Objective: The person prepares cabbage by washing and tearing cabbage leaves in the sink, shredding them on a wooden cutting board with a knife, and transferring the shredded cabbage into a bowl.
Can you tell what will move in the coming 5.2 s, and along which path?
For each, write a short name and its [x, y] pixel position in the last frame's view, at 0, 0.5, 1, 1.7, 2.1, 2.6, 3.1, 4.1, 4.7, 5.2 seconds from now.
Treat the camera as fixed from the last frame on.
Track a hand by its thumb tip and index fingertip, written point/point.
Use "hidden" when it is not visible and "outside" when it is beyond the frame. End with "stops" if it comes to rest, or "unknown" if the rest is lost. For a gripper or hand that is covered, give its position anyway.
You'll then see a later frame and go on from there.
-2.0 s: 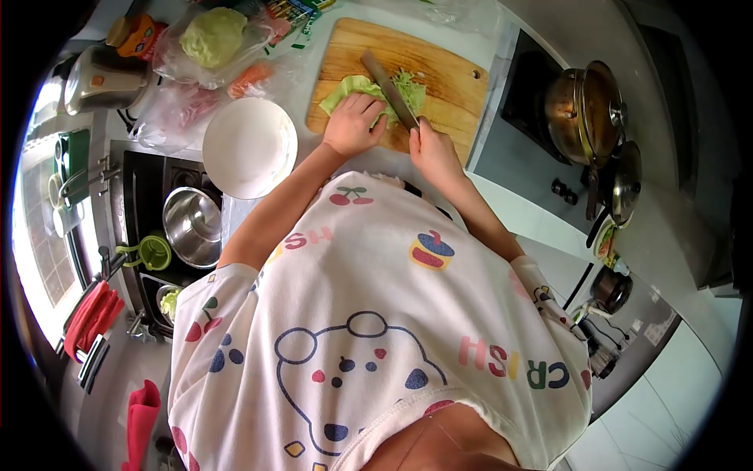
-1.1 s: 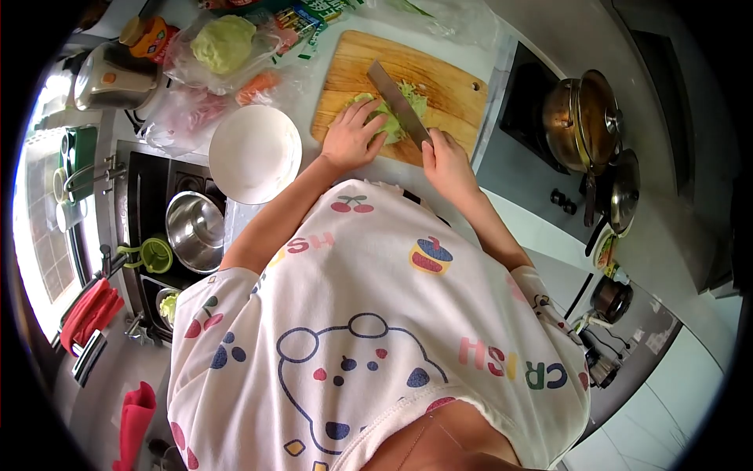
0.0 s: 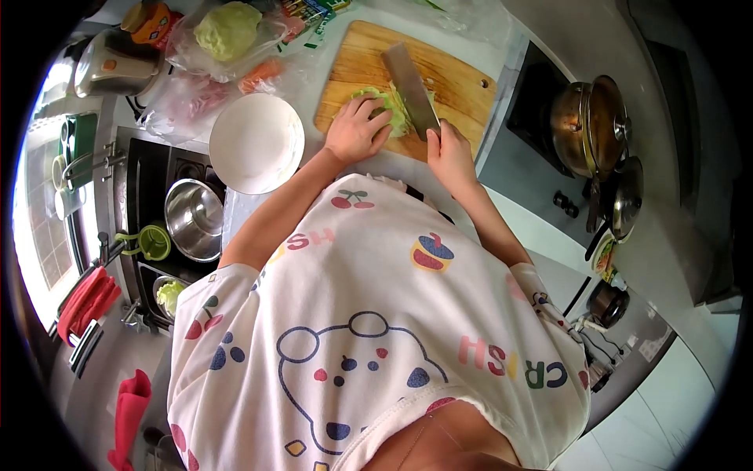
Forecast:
steel cleaver knife: [413, 94] [407, 110] [404, 93] [402, 108] [409, 91] [404, 106] [396, 103] [408, 98] [403, 93] [417, 94]
right hand: [429, 133]/[434, 130] [429, 147]/[434, 142] [421, 131]/[427, 126] [424, 145]/[429, 141] [421, 127]/[427, 126] [426, 146]/[431, 142] [416, 141]/[422, 136] [430, 134]/[435, 129] [422, 131]/[429, 125] [434, 134]/[440, 130]

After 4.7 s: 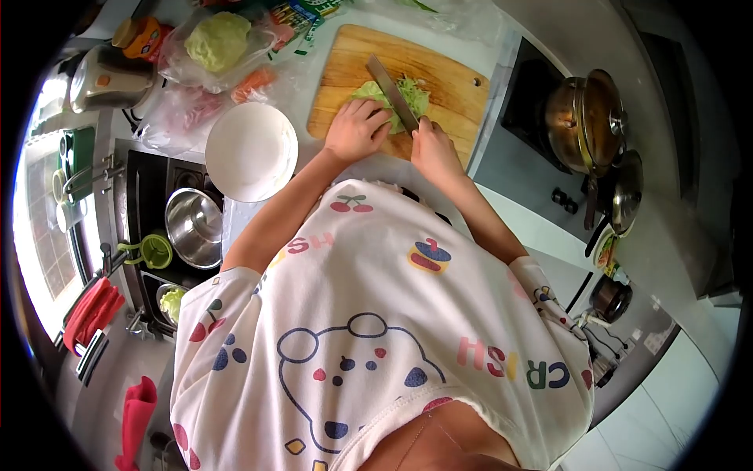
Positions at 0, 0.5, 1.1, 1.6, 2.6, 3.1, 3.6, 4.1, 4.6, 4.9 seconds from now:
left hand: [386, 125]/[391, 114] [386, 124]/[383, 110] [386, 124]/[383, 111] [386, 124]/[380, 108] stops

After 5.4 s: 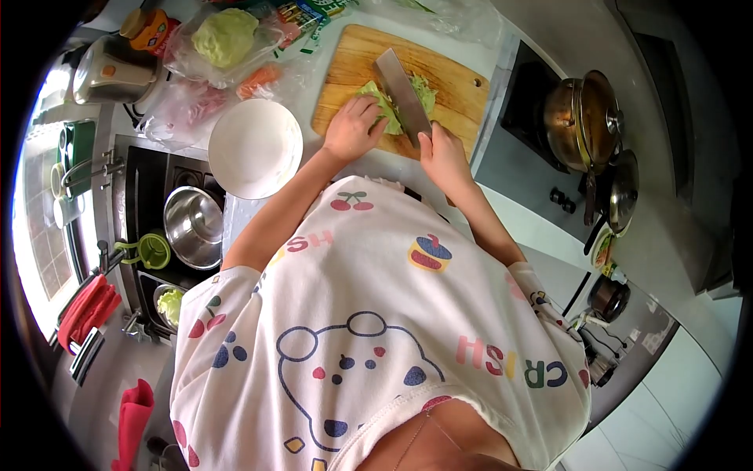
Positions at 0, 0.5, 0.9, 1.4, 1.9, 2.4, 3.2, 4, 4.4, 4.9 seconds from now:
steel cleaver knife: [406, 99] [399, 105] [398, 89] [400, 104] [394, 104] [386, 94] [403, 97] [390, 89] [405, 88] [398, 103]
right hand: [421, 135]/[429, 137] [417, 141]/[425, 140] [410, 122]/[418, 125] [417, 139]/[425, 140] [411, 140]/[418, 138] [402, 133]/[409, 130] [423, 132]/[427, 124] [411, 124]/[417, 118] [421, 123]/[428, 120] [421, 138]/[426, 133]

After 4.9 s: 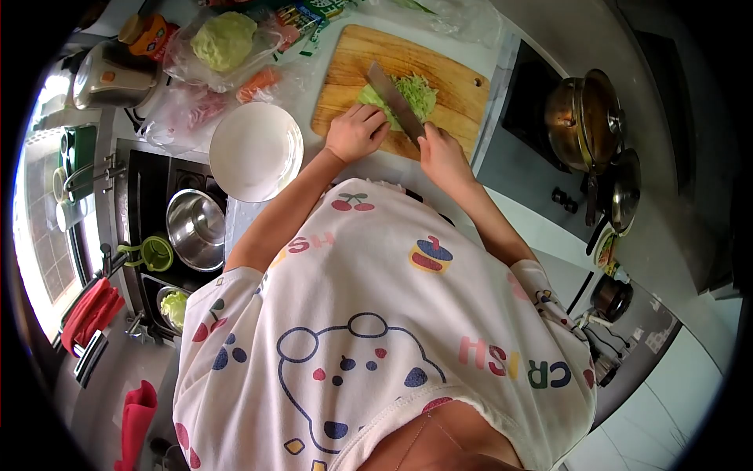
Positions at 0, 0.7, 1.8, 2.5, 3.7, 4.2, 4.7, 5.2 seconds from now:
steel cleaver knife: [398, 105] [403, 94] [408, 88] [391, 105] [387, 103] [402, 88] [391, 107] [404, 88]
right hand: [421, 140]/[427, 135] [421, 128]/[428, 126] [418, 121]/[426, 122] [411, 138]/[419, 134] [408, 137]/[415, 134] [414, 123]/[422, 120] [413, 139]/[420, 135] [413, 123]/[422, 122]

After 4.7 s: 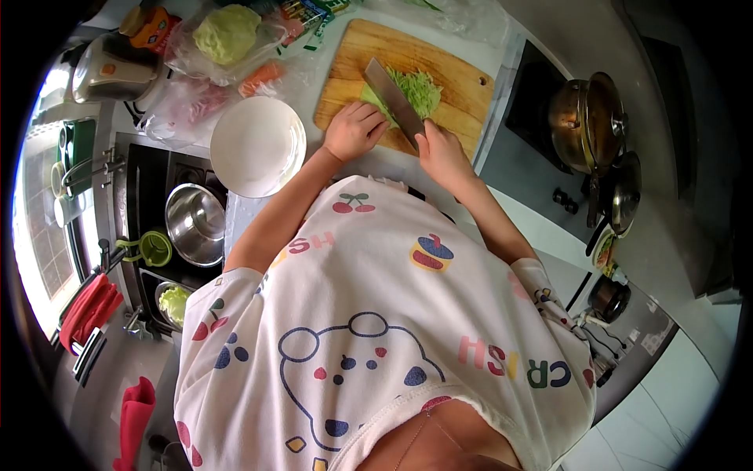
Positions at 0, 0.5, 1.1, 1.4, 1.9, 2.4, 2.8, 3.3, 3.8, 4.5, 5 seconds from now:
steel cleaver knife: [397, 104] [409, 85] [395, 104] [389, 84] [394, 101] [389, 102] [404, 89] [393, 105] [409, 83] [388, 106] [399, 91]
right hand: [418, 137]/[425, 133] [418, 121]/[426, 120] [417, 137]/[424, 133] [405, 116]/[414, 117] [417, 135]/[423, 131] [411, 135]/[420, 134] [417, 123]/[427, 124] [416, 139]/[423, 136] [414, 114]/[424, 119] [411, 140]/[419, 138] [413, 126]/[422, 126]

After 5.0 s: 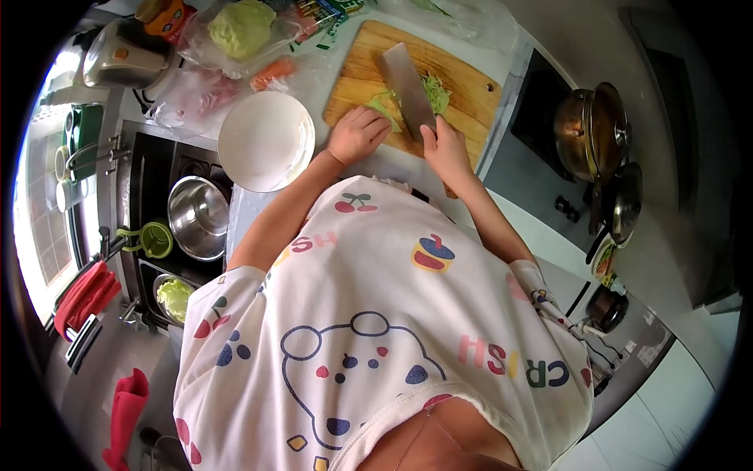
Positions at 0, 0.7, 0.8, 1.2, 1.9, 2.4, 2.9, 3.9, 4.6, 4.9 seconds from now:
steel cleaver knife: [409, 93] [391, 102] [391, 95] [402, 100] [390, 98] [397, 105] [391, 106] [393, 112] [394, 104] [393, 112]
right hand: [422, 128]/[431, 129] [414, 136]/[422, 136] [410, 126]/[420, 127] [421, 135]/[430, 136] [409, 127]/[419, 128] [419, 139]/[428, 139] [413, 140]/[421, 140] [416, 144]/[425, 144] [416, 138]/[425, 139] [416, 144]/[424, 144]

